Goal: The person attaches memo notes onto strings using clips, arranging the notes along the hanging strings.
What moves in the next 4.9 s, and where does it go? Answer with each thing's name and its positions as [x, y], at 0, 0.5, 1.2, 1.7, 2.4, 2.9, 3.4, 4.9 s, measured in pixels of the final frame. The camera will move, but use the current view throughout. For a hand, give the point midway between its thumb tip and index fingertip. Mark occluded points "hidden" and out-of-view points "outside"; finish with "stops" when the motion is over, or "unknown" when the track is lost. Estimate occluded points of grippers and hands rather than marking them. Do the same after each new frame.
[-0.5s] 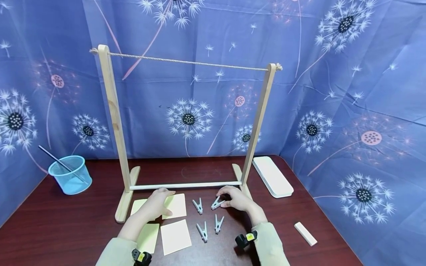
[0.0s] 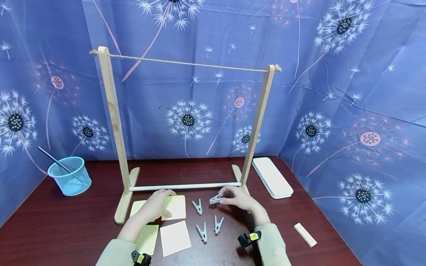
yellow memo note: [173, 208] [173, 205] [176, 203] [176, 194] [188, 172] [198, 146] [220, 112] [241, 91]
pale blue clothespin: [216, 199] [219, 192] [219, 188] [221, 182] [228, 160] [233, 134] [247, 88] [253, 61]
left hand: [176, 206] [175, 202] [176, 198] [175, 193] [185, 170] [196, 143] [215, 109] [235, 85]
right hand: [222, 198] [223, 190] [224, 187] [224, 180] [231, 157] [236, 131] [250, 86] [256, 51]

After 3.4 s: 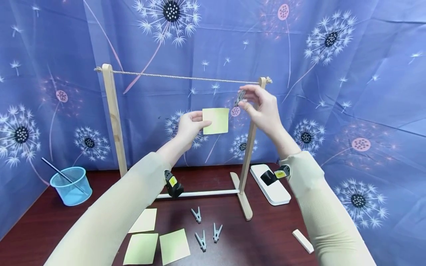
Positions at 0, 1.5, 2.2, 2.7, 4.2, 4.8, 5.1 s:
yellow memo note: [216, 120] [235, 101] [235, 100] [234, 99] stops
pale blue clothespin: [240, 98] [245, 73] [240, 79] stops
left hand: [212, 118] [229, 95] [229, 94] [229, 94] [227, 102] [214, 120] [195, 139]
right hand: [242, 95] [247, 64] [241, 71] [239, 73] [241, 69] [249, 77] [248, 104]

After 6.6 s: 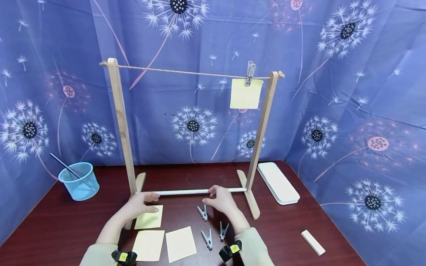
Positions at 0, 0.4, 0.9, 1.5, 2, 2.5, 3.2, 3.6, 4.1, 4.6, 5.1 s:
pale blue clothespin: [203, 214] [203, 214] [203, 213] [200, 209] [201, 207] [201, 199] stops
left hand: [161, 203] [159, 208] [158, 211] [157, 212] [157, 213] [157, 212] [158, 213] [159, 214] [158, 213] [160, 208] [160, 206]
right hand: [208, 198] [207, 207] [204, 211] [201, 210] [201, 210] [201, 201] [199, 193] [199, 195] stops

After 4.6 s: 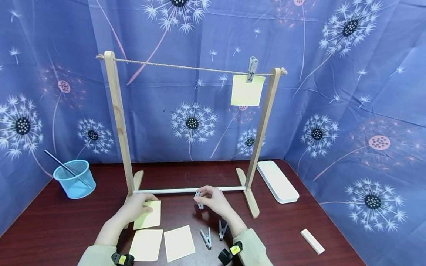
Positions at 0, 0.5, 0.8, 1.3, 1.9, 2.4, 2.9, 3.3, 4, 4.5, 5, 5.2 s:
yellow memo note: [148, 214] [149, 213] [150, 211] [153, 206] [165, 191] [174, 180] [172, 154] [178, 134] [194, 101] [206, 91] [211, 92] [214, 91]
pale blue clothespin: [199, 199] [199, 200] [198, 200] [199, 198] [208, 188] [214, 173] [217, 143] [214, 122] [222, 69] [224, 52] stops
left hand: [158, 207] [158, 204] [159, 202] [162, 198] [168, 185] [173, 175] [168, 147] [174, 128] [189, 96] [200, 84] [206, 85] [209, 84]
right hand: [198, 195] [199, 196] [198, 196] [199, 193] [207, 186] [213, 173] [218, 144] [215, 122] [223, 69] [224, 49] stops

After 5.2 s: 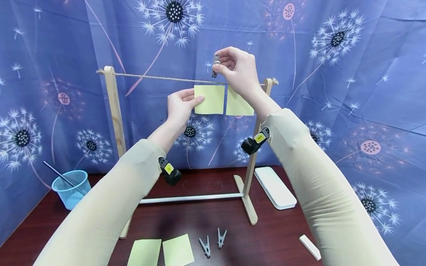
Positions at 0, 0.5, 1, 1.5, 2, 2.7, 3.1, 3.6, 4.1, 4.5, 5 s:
pale blue clothespin: [216, 66] [215, 70] [214, 73] [212, 78] stops
left hand: [204, 93] [205, 93] [207, 93] [206, 93] [207, 92] [205, 95] [202, 102] [200, 113] [200, 153] [196, 183] [188, 210]
right hand: [217, 60] [217, 62] [215, 65] [213, 69] [213, 72] [212, 70] [213, 66] [219, 71] [226, 111] [217, 147] [212, 182]

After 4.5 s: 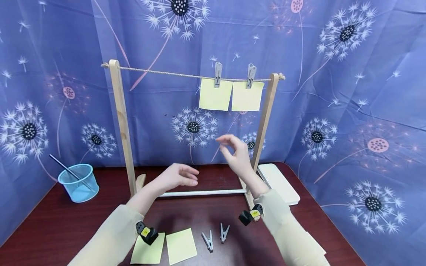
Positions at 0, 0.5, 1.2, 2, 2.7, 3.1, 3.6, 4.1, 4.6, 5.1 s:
yellow memo note: [148, 249] [148, 249] [148, 249] [149, 247] [149, 243] [151, 238] [151, 235] stops
pale blue clothespin: [224, 233] [224, 233] [224, 233] [224, 233] [224, 233] [224, 233] [224, 232] [222, 221] [218, 206] [218, 204]
left hand: [200, 178] [192, 206] [175, 221] [158, 236] [157, 235] [158, 231] [160, 228] [158, 225] [154, 230] [154, 228]
right hand: [222, 143] [216, 178] [216, 201] [223, 203] [224, 221] [225, 225] [224, 226] [226, 213] [224, 202] [223, 202]

